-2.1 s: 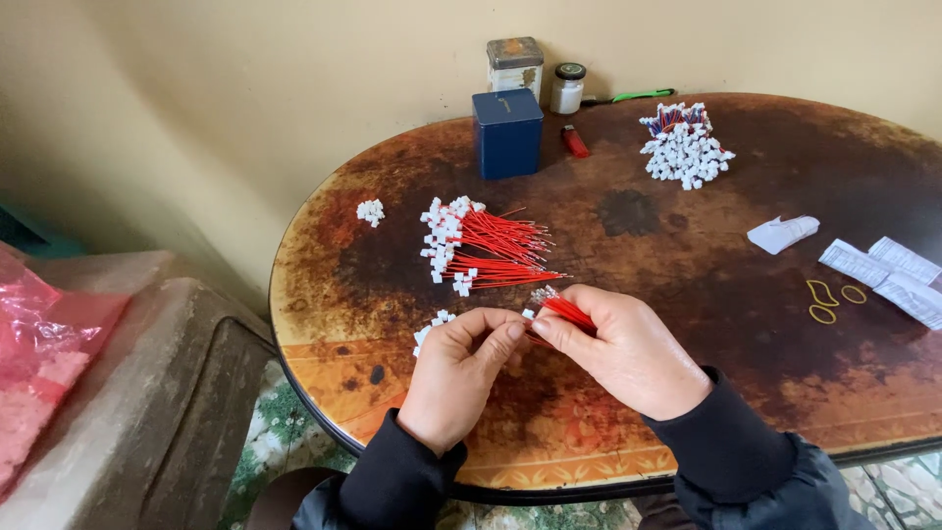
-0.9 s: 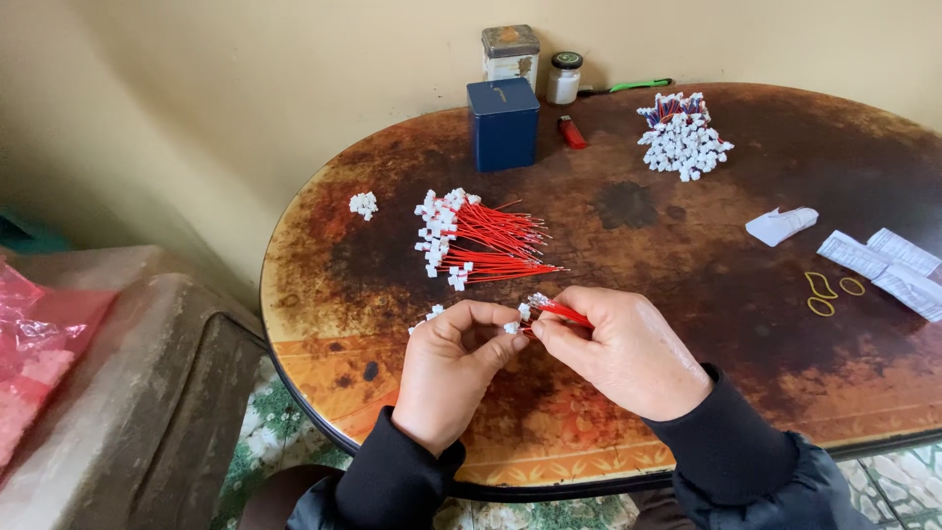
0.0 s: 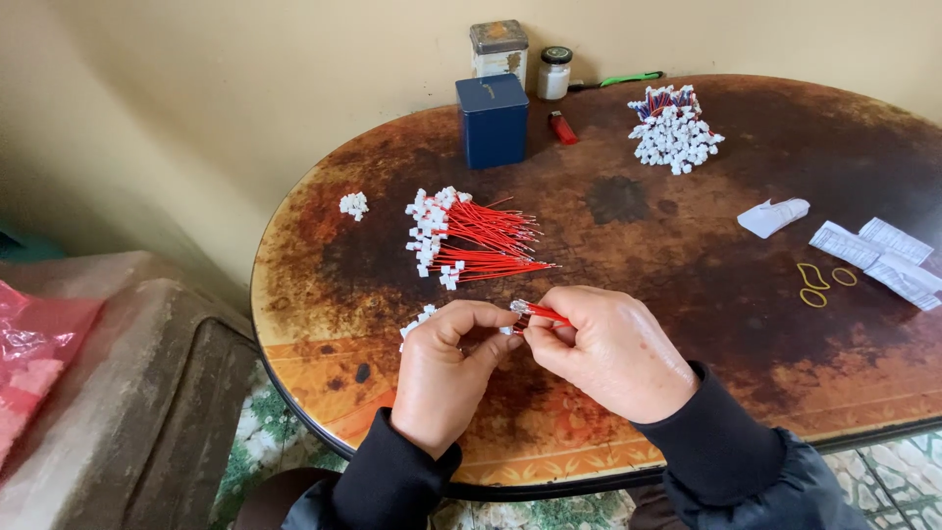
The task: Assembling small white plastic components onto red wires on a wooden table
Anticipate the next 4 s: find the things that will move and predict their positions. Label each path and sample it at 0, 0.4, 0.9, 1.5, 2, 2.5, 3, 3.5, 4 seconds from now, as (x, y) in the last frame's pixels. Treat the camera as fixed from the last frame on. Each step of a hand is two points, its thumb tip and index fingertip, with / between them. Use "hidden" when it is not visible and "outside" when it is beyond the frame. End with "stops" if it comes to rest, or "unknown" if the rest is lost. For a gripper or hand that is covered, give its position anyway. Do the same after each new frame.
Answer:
bundle of red wires: (549, 314) (544, 316) (618, 244) (564, 285) (562, 302) (561, 306) (557, 307) (551, 308) (538, 314)
left hand: (518, 339)/(515, 324) (524, 338)/(519, 326) (508, 330)/(516, 311) (473, 333)/(463, 309) (484, 306)/(484, 306) (488, 296)/(504, 300) (492, 298)/(507, 303) (494, 298)/(510, 303) (501, 301)/(510, 308)
right hand: (539, 328)/(570, 340) (530, 326)/(565, 340) (595, 244)/(590, 248) (549, 292)/(548, 292) (533, 312)/(531, 309) (529, 314)/(526, 318) (532, 315)/(536, 324) (535, 313)/(541, 319) (524, 320)/(529, 324)

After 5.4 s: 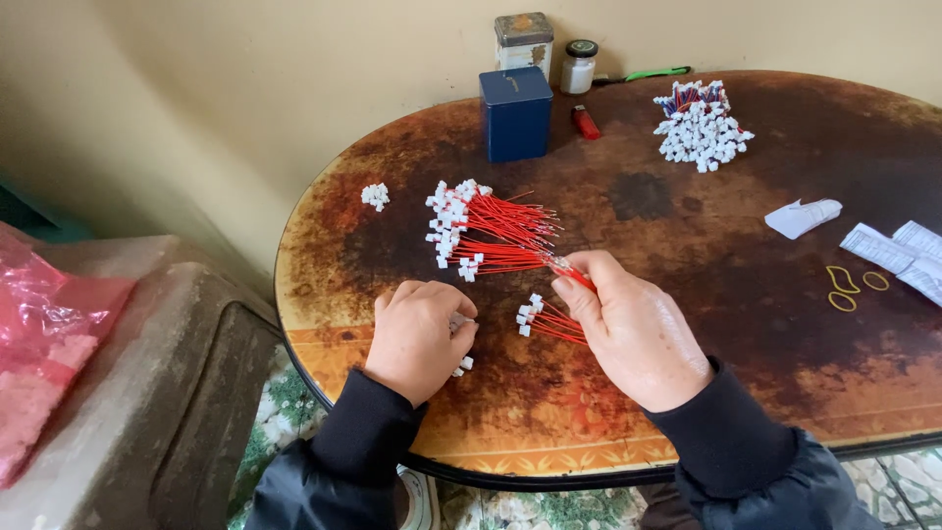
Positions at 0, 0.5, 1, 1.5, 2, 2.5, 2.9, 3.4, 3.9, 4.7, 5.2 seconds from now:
bundle of red wires: (578, 277) (568, 295) (570, 301) (581, 292) (574, 300) (572, 301) (572, 301) (569, 303) (555, 309) (582, 275) (576, 284)
left hand: (465, 322)/(469, 320) (474, 311)/(482, 304) (525, 298)/(531, 298) (527, 309)/(531, 288) (533, 322)/(528, 298) (535, 323)/(528, 302) (537, 324)/(532, 303) (537, 325)/(532, 307) (533, 329)/(532, 316) (445, 308)/(455, 296) (474, 367)/(466, 349)
right hand: (559, 275)/(558, 273) (553, 299)/(552, 301) (545, 303)/(545, 303) (546, 304)/(546, 303) (549, 311)/(555, 319) (556, 308)/(562, 317) (555, 313)/(563, 316) (552, 313)/(565, 318) (542, 316)/(549, 321) (571, 277)/(569, 280) (560, 290)/(558, 289)

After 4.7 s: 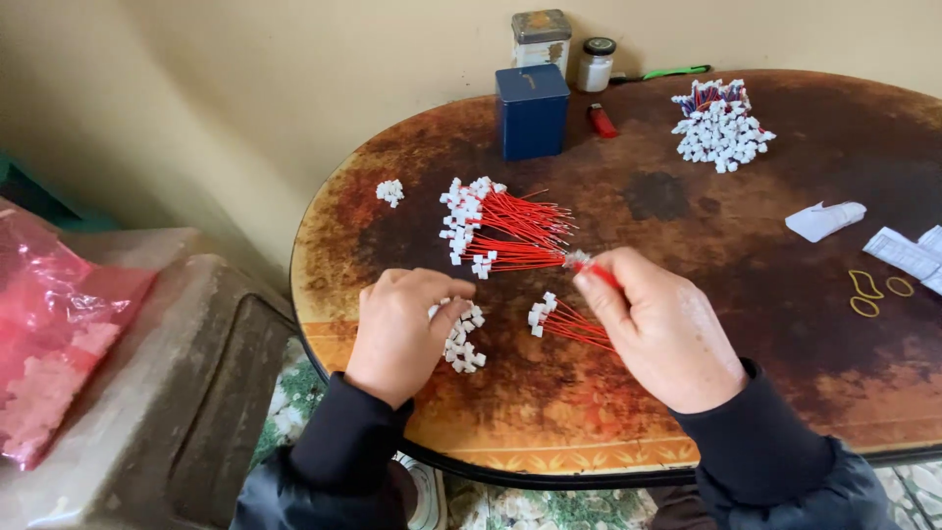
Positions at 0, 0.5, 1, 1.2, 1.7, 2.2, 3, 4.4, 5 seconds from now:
bundle of red wires: (601, 275) (594, 285) (587, 292) (584, 295) (582, 300) (590, 304) (585, 303) (583, 283) (582, 282)
small white plastic connector: hidden hidden hidden hidden (516, 310) (523, 309) (535, 307) hidden hidden
left hand: (461, 306)/(471, 293) (488, 365)/(481, 347) (489, 326)/(487, 325) (484, 358)/(475, 340) (519, 319)/(525, 306) (540, 308)/(546, 317) (523, 309)/(533, 296) (465, 361)/(466, 338) (471, 361)/(469, 344)
right hand: (589, 277)/(587, 281) (578, 290)/(576, 289) (572, 298)/(567, 299) (571, 302)/(564, 299) (562, 306)/(558, 307) (558, 315)/(562, 308) (565, 309)/(567, 315) (574, 291)/(579, 293) (579, 294)/(574, 291)

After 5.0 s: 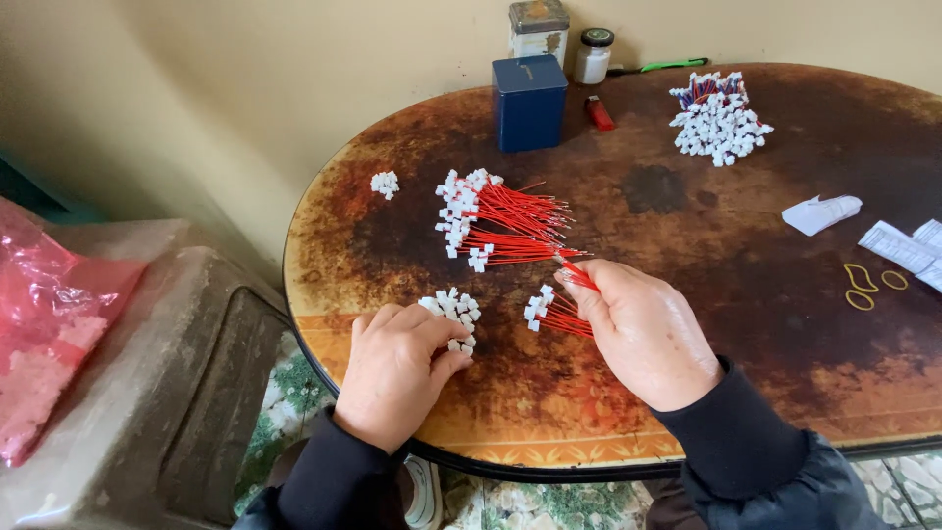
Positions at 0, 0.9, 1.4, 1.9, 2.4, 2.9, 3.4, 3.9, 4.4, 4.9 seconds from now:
bundle of red wires: (580, 275) (579, 287) (576, 287) (587, 286) (585, 287) (576, 290) (573, 294) (571, 300) (584, 289) (581, 291)
small white plastic connector: hidden hidden (523, 303) (539, 285) (539, 290) (540, 295) (540, 300) (540, 300) (533, 298) (527, 296)
left hand: (467, 356)/(465, 338) (483, 330)/(480, 326) (520, 302)/(516, 289) (526, 288)/(532, 274) (537, 294)/(547, 291) (528, 293)/(536, 297) (527, 300)/(533, 290) (530, 303)/(539, 291) (517, 288)/(528, 291) (518, 295)/(518, 282)
right hand: (576, 287)/(571, 285) (564, 296)/(569, 270) (557, 294)/(551, 295) (563, 295)/(556, 293) (562, 295)/(583, 310) (552, 302)/(564, 312) (549, 309)/(554, 317) (547, 310)/(558, 328) (558, 301)/(555, 298) (557, 295)/(557, 302)

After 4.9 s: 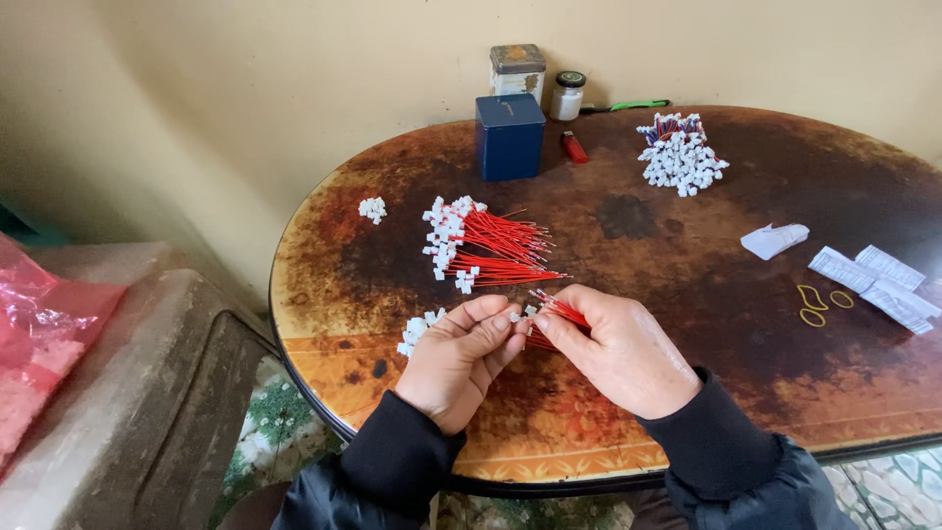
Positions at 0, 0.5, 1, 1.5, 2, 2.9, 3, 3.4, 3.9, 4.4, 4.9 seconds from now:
bundle of red wires: (565, 311) (564, 314) (554, 320) (546, 318) (563, 297) (556, 311) (558, 305) (568, 307) (568, 312) stops
small white plastic connector: hidden (478, 330) (474, 331) (474, 330) hidden hidden hidden hidden (510, 316) stops
left hand: (506, 315)/(505, 303) (510, 323)/(503, 305) (508, 329)/(499, 314) (513, 323)/(510, 314) (483, 314)/(500, 308) (511, 313)/(515, 319) (508, 311)/(512, 315) (515, 314)/(519, 315) (504, 317)/(513, 303) (508, 317)/(509, 302) (512, 324)/(512, 298)
right hand: (543, 315)/(543, 322) (543, 318)/(544, 325) (537, 325)/(547, 336) (531, 324)/(540, 335) (548, 298)/(545, 297) (535, 318)/(535, 319) (541, 316)/(543, 320) (540, 318)/(539, 324) (542, 317)/(543, 333) (538, 314)/(547, 339) (539, 322)/(547, 341)

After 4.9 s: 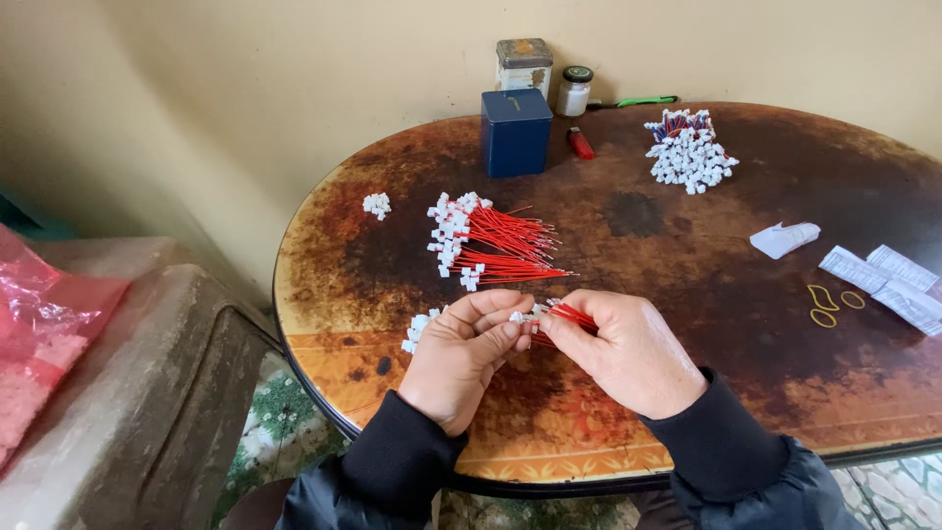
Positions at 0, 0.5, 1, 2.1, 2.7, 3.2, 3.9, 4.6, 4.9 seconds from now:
bundle of red wires: (573, 315) (574, 317) (568, 319) (707, 256) (690, 252) (602, 300) (602, 302) (576, 316) (570, 322)
small white plastic connector: (517, 317) (516, 318) (519, 321) (535, 310) hidden hidden hidden hidden hidden
left hand: (519, 322)/(518, 296) (521, 323)/(519, 297) (524, 327)/(525, 304) (521, 318)/(539, 305) (469, 302)/(489, 287) (485, 362)/(471, 321) (478, 357)/(477, 345) (488, 326)/(499, 309) (512, 329)/(520, 326)
right hand: (547, 320)/(554, 339) (547, 320)/(557, 344) (546, 326)/(552, 337) (682, 245)/(661, 247) (664, 251)/(644, 249) (574, 295)/(571, 307) (574, 300)/(571, 313) (549, 322)/(541, 320) (547, 330)/(540, 321)

